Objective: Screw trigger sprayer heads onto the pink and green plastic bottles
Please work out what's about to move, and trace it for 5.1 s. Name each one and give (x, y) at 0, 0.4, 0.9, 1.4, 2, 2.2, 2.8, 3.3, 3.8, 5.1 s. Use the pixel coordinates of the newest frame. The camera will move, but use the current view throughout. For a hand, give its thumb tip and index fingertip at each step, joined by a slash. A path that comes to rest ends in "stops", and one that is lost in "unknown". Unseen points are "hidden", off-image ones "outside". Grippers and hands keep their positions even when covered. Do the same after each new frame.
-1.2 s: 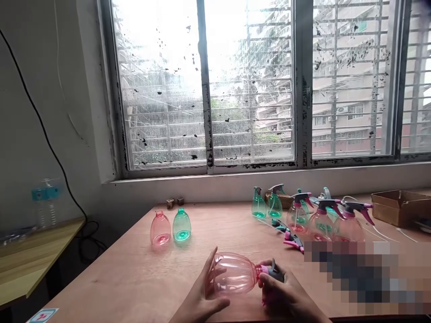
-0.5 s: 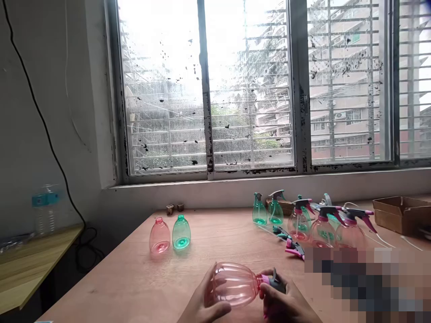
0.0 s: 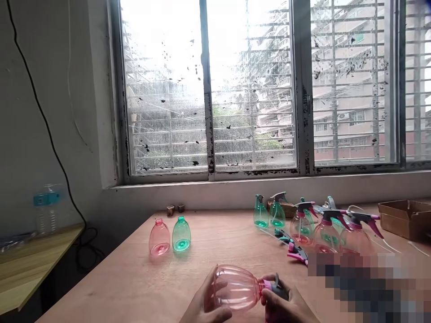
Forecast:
left hand: (223, 315)/(218, 264) (225, 308)/(220, 263) (230, 306)/(226, 268) (230, 308)/(220, 262) (231, 309)/(228, 269) outside/(218, 260) (234, 320)/(221, 260) outside/(222, 261) (231, 322)/(219, 261) (230, 316)/(222, 265)

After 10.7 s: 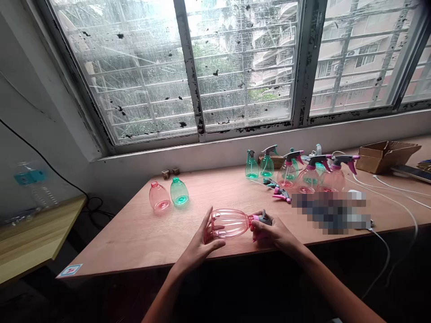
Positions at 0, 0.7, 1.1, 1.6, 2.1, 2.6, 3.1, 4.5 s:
pink plastic bottle: (229, 223) (231, 224) (230, 226) (231, 225) (235, 235) (229, 235) (228, 235) (225, 235)
pink and grey trigger sprayer head: (262, 220) (263, 221) (262, 222) (263, 220) (273, 225) (275, 233) (269, 232) (269, 239)
left hand: (223, 241)/(211, 208) (223, 243)/(216, 212) (223, 246)/(212, 210) (223, 245)/(215, 211) (218, 257)/(211, 216) (220, 261)/(208, 217) (219, 257)/(205, 214) (212, 255)/(203, 215)
right hand: (253, 223)/(251, 220) (253, 221)/(253, 220) (253, 222)/(252, 219) (255, 220)/(253, 218) (262, 230)/(260, 222) (259, 240)/(258, 231) (256, 236)/(255, 230) (253, 244)/(254, 234)

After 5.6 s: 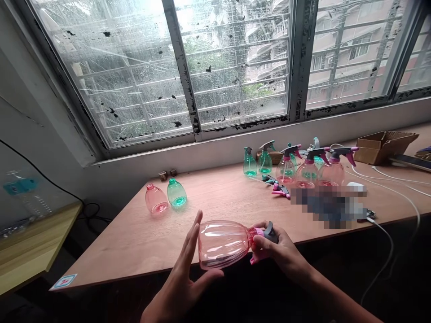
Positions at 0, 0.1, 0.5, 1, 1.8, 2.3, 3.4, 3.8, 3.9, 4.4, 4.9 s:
pink and grey trigger sprayer head: (266, 235) (268, 235) (267, 235) (265, 238) (270, 242) (268, 246) (271, 238) (270, 242) stops
left hand: (218, 272)/(195, 223) (217, 274)/(194, 219) (212, 263)/(202, 219) (215, 274)/(202, 222) (219, 267)/(201, 217) (212, 270)/(192, 217) (215, 269)/(204, 222) (217, 279)/(198, 221) (214, 275)/(193, 218) (210, 273)/(202, 224) (213, 276)/(203, 222)
right hand: (255, 238)/(253, 234) (256, 239)/(254, 233) (255, 238)/(253, 233) (253, 243)/(251, 236) (254, 251)/(255, 238) (251, 257)/(251, 243) (259, 242)/(258, 235) (255, 250)/(253, 240) (255, 252)/(254, 240) (256, 247)/(253, 240) (255, 251)/(253, 242)

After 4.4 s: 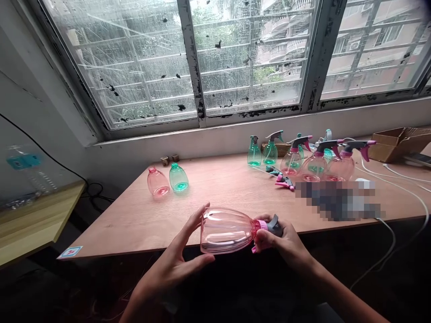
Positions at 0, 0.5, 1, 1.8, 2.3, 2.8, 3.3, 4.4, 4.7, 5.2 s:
pink plastic bottle: (227, 231) (226, 233) (225, 229) (226, 227) (224, 229) (218, 234) (225, 233) (231, 158) (238, 158) (249, 163)
pink and grey trigger sprayer head: (270, 228) (272, 231) (273, 232) (274, 234) (270, 230) (266, 245) (265, 229) (227, 147) (236, 144) (253, 144)
left hand: (210, 255)/(203, 209) (213, 258)/(204, 207) (210, 248)/(203, 206) (215, 255)/(203, 207) (215, 256)/(200, 208) (203, 225)/(206, 210) (213, 238)/(205, 209) (212, 222)/(211, 206) (210, 222)/(212, 208) (205, 220)/(211, 210)
right hand: (257, 234)/(254, 227) (256, 237)/(253, 229) (256, 239)/(255, 232) (254, 240)/(254, 231) (254, 233)/(253, 234) (250, 247)/(247, 238) (259, 218)/(253, 226) (227, 160)/(231, 151) (234, 158)/(239, 152) (246, 160)/(257, 157)

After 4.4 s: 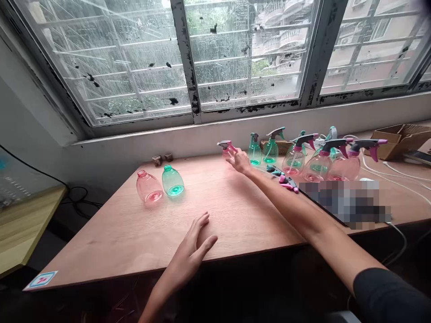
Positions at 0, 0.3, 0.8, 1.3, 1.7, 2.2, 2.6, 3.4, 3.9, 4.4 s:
pink plastic bottle: (230, 158) (238, 157) (249, 162) stops
pink and grey trigger sprayer head: (226, 145) (235, 142) (254, 142) stops
pink plastic bottle: (149, 188) (149, 188) (149, 188) (149, 188) (147, 188) (201, 227) (221, 228) (211, 219) (221, 223) (224, 222)
pink and grey trigger sprayer head: (289, 183) (289, 183) (289, 183) (288, 184) (281, 197) (263, 213) (266, 212) (293, 203) (266, 219) (265, 223)
left hand: (214, 236)/(212, 215) (213, 237)/(214, 218) (207, 234)/(212, 220) (178, 184)/(167, 173) (157, 185)/(139, 174) (209, 238)/(196, 213) (228, 244)/(216, 208) (216, 233)/(198, 207) (225, 242)/(209, 208) (221, 236)/(208, 204)
right hand: (227, 160)/(230, 150) (233, 158)/(238, 151) (246, 160)/(257, 156) (279, 178)/(279, 172) (283, 221)/(279, 207) (265, 215)/(267, 204) (263, 212)/(262, 202) (291, 202)/(287, 194) (261, 217)/(259, 215) (257, 219)/(251, 217)

